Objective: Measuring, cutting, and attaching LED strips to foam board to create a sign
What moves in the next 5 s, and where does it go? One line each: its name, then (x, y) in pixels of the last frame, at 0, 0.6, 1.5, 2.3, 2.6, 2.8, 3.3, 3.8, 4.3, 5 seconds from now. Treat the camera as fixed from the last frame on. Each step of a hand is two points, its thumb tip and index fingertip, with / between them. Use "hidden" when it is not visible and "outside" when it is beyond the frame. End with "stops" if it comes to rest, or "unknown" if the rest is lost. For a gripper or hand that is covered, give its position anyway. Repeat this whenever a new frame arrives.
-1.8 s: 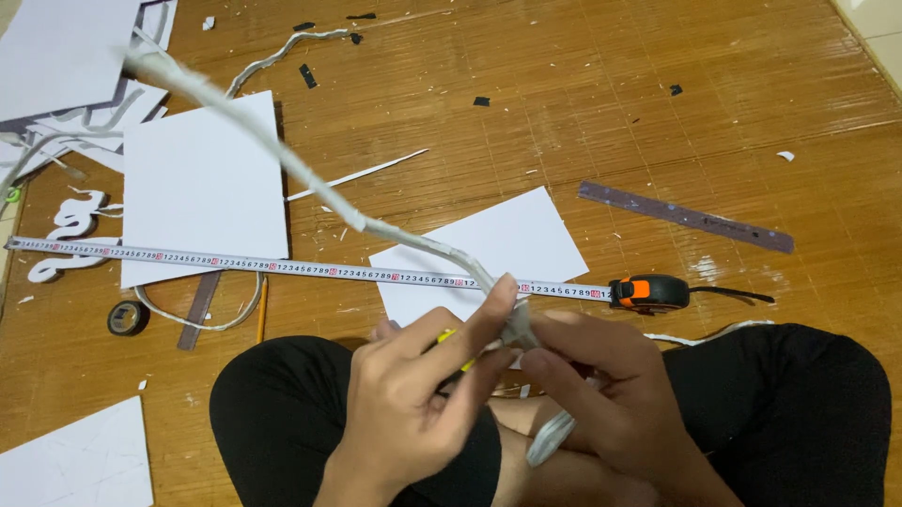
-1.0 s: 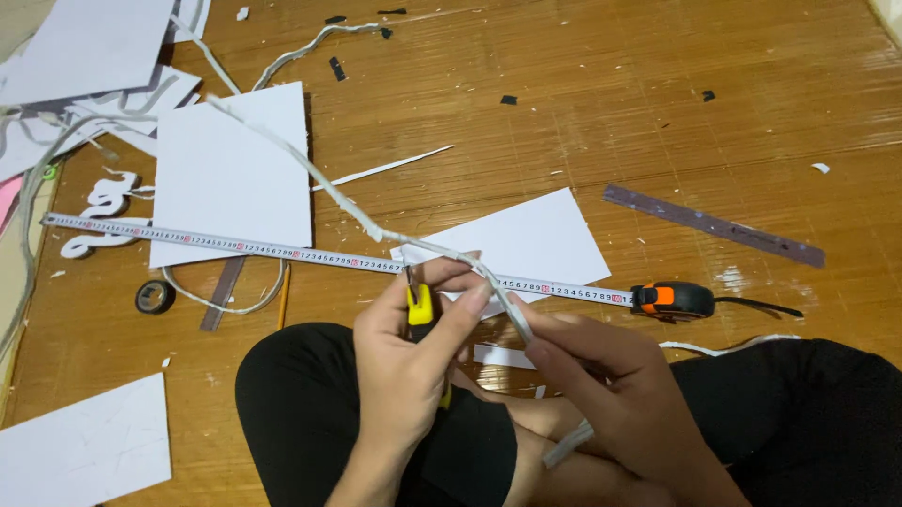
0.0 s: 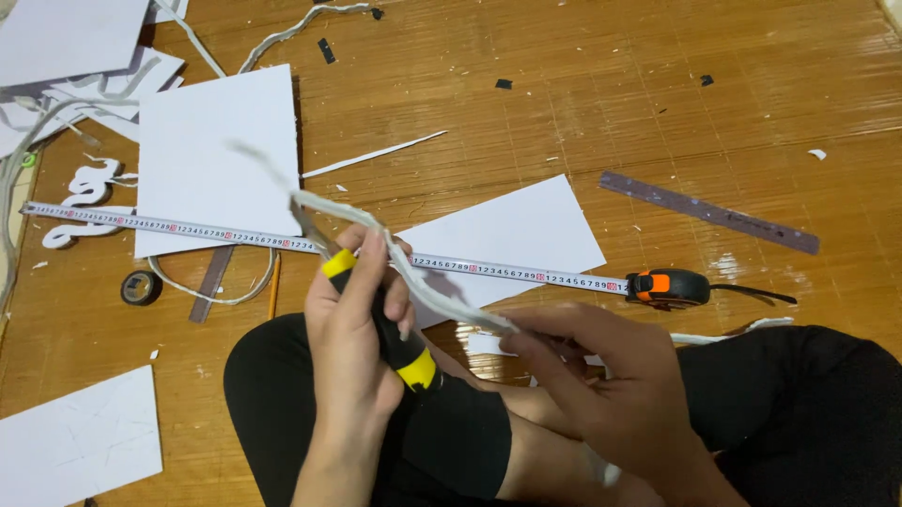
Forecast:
yellow and black utility knife: (361, 293) (407, 296) (481, 344) (482, 347) (485, 345) (490, 343) (507, 318) (503, 316) (500, 320) (509, 315)
white LED strip: (472, 315) (579, 318) (532, 286) (531, 291) (534, 290) (534, 290) (532, 287) (531, 278) stops
left hand: (378, 238)/(368, 239) (433, 261)/(425, 278) (533, 326)/(509, 242) (532, 329)/(508, 241) (534, 324)/(510, 244) (535, 324)/(509, 246) (538, 318)/(513, 248) (529, 312)/(508, 237) (529, 335)/(507, 243) (536, 328)/(516, 248)
right hand: (515, 341)/(505, 326) (585, 292)/(529, 278) (555, 321)/(521, 310) (554, 321)/(517, 306) (553, 321)/(531, 319) (552, 323)/(522, 287) (553, 313)/(528, 327) (548, 297)/(533, 332) (539, 303)/(555, 339) (542, 296)/(542, 344)

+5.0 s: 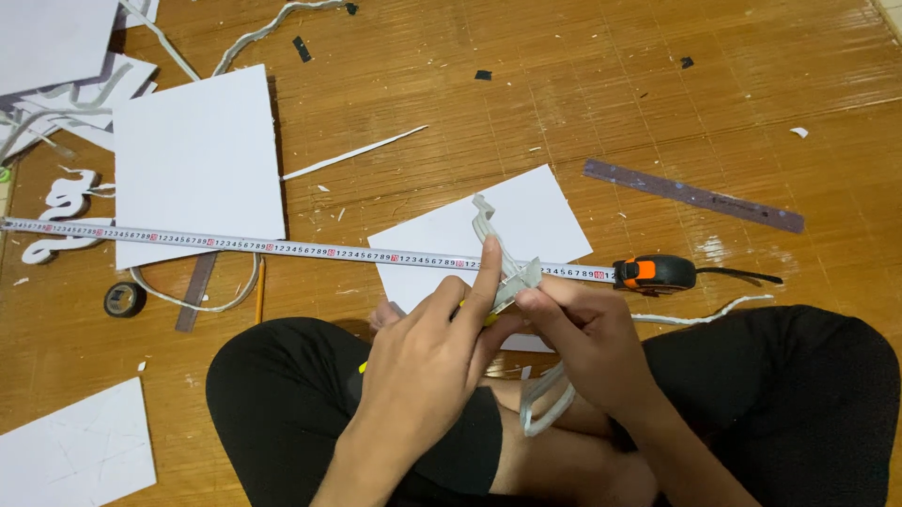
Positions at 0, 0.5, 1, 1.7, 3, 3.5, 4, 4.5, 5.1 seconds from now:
yellow and black utility knife: (490, 313) (476, 306) (442, 310) (433, 307) (489, 342) (489, 332) (495, 322) (487, 330) (486, 325)
white LED strip: (514, 273) (522, 281) (508, 299) (503, 299) (521, 292) (516, 285) (516, 281) stops
left hand: (519, 325)/(495, 245) (485, 317)/(477, 236) (491, 293)/(490, 279) (488, 289)/(469, 253) (530, 345)/(500, 248) (526, 332)/(496, 243) (525, 321)/(500, 242) (532, 329)/(497, 240) (529, 330)/(493, 238)
right hand: (523, 292)/(526, 341) (524, 291)/(545, 335) (517, 312)/(500, 339) (473, 359)/(487, 294) (536, 334)/(509, 319) (526, 313)/(520, 337) (525, 307)/(530, 342) (535, 316)/(502, 306) (527, 309)/(509, 318)

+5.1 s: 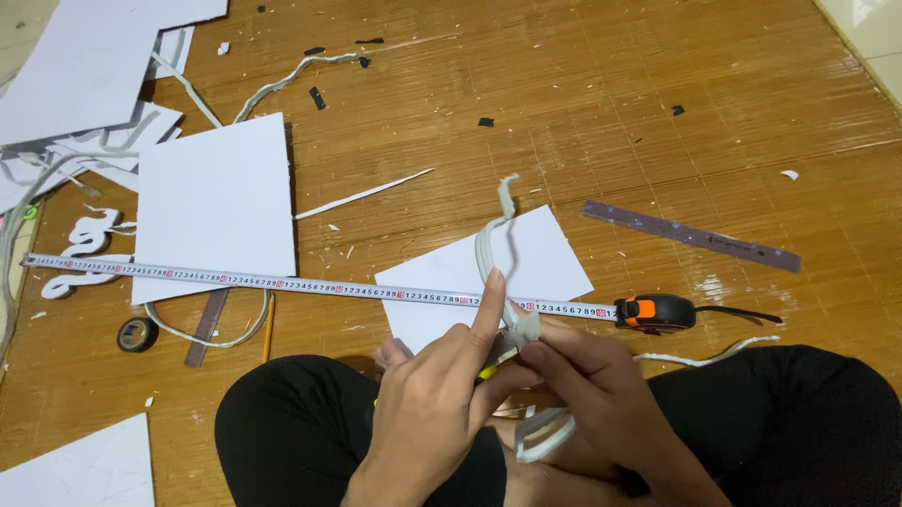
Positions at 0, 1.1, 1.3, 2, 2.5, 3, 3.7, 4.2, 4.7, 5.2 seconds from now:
yellow and black utility knife: (488, 366) (490, 360) (493, 359) (470, 359) (438, 352) (403, 347) (419, 338) (474, 357) stops
white LED strip: (512, 318) (510, 318) (513, 320) (506, 324) (487, 347) (478, 344) (526, 312) (519, 321) (502, 316) (502, 315)
left hand: (530, 371)/(494, 283) (530, 366)/(496, 281) (532, 366)/(500, 285) (501, 353)/(483, 275) (486, 333)/(485, 331) (437, 310)/(435, 312) (459, 322)/(435, 275) (508, 349)/(470, 269) (508, 350)/(482, 270) (510, 352)/(489, 273)
right hand: (528, 350)/(510, 358) (523, 344)/(541, 384) (526, 346)/(536, 383) (523, 355)/(495, 327) (507, 375)/(486, 297) (489, 362)/(473, 340) (540, 321)/(512, 314) (531, 332)/(493, 311) (534, 330)/(503, 329) (532, 332)/(532, 364)

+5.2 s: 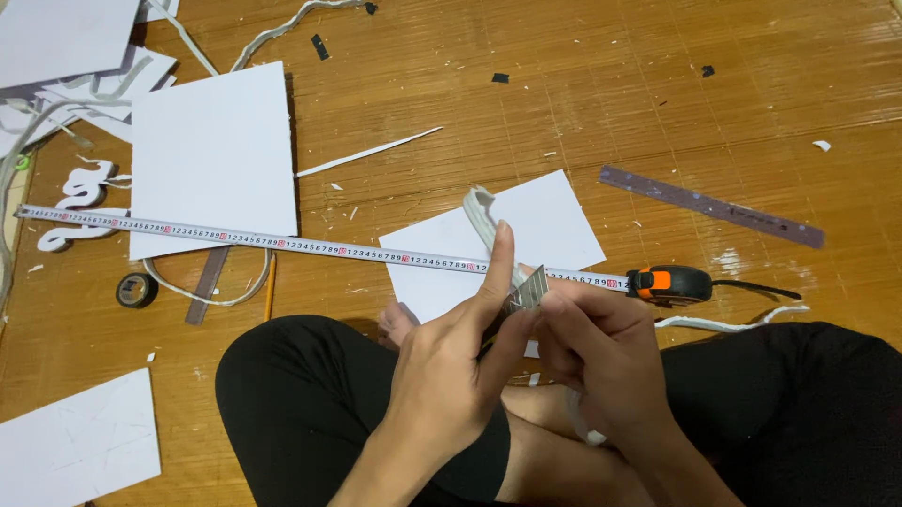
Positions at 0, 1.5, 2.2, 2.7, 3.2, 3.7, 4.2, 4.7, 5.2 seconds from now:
yellow and black utility knife: (492, 328) (430, 308) (432, 317) (428, 310) (425, 309) (461, 318) (492, 337) stops
white LED strip: (519, 279) (512, 309) (504, 332) (508, 330) (514, 322) (528, 294) (541, 285) (532, 283) (529, 280)
left hand: (528, 318)/(508, 233) (473, 273)/(444, 223) (480, 291)/(456, 216) (478, 295)/(447, 216) (484, 290)/(456, 224) (488, 305)/(451, 212) (479, 353)/(503, 233) stops
right hand: (549, 298)/(548, 332) (535, 311)/(507, 266) (508, 354)/(478, 336) (508, 356)/(474, 352) (510, 349)/(485, 333) (524, 317)/(495, 289) (546, 322)/(521, 264) (542, 321)/(515, 270) (540, 316)/(516, 296)

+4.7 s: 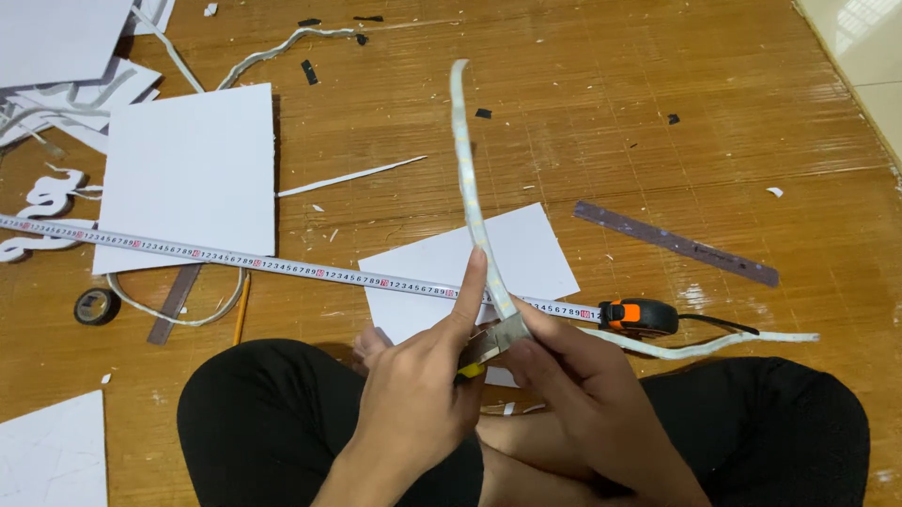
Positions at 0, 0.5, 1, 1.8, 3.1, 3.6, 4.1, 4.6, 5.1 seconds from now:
white LED strip: (509, 313) (506, 310) (508, 306) (514, 323) (517, 322) (521, 314) (527, 327) stops
left hand: (457, 388)/(476, 261) (457, 386)/(481, 266) (451, 384)/(488, 271) (470, 393)/(478, 272) (459, 397)/(488, 276) (467, 378)/(493, 275) (462, 392)/(490, 270) (449, 385)/(492, 277) (458, 385)/(486, 279)
right hand: (518, 351)/(493, 300) (516, 346)/(493, 325) (522, 343)/(505, 358) (525, 359)/(513, 305) (525, 356)/(512, 358) (524, 349)/(519, 369) (530, 366)/(498, 319) (526, 356)/(515, 306) (526, 363)/(501, 339)

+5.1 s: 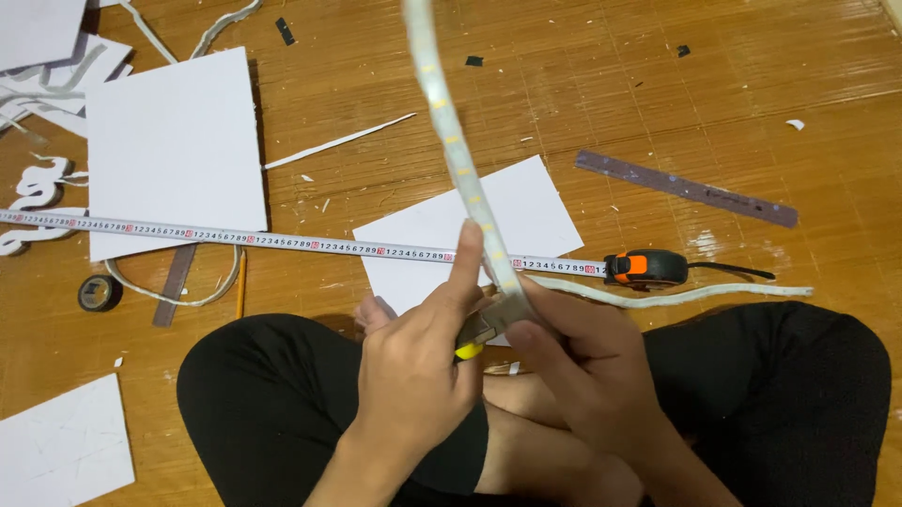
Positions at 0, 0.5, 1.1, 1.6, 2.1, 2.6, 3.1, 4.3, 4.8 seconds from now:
yellow and black utility knife: (469, 346) (463, 345) (456, 327) (464, 328) (467, 329) (471, 335) (474, 336) stops
white LED strip: (513, 290) (508, 285) (495, 271) (500, 267) (511, 268) (504, 275) (517, 272) (509, 277) (512, 279)
left hand: (450, 352)/(470, 239) (461, 351)/(469, 230) (445, 347)/(459, 215) (448, 350)/(475, 218) (453, 320)/(481, 225) (462, 340)/(470, 226) (471, 339)/(461, 219) (478, 324)/(462, 219) (477, 331)/(451, 221)
right hand: (516, 326)/(491, 302) (509, 329)/(483, 261) (495, 308)/(481, 232) (500, 299)/(486, 237) (514, 296)/(488, 268) (510, 308)/(502, 314) (515, 307)/(495, 272) (508, 317)/(492, 314) (512, 312)/(488, 270)

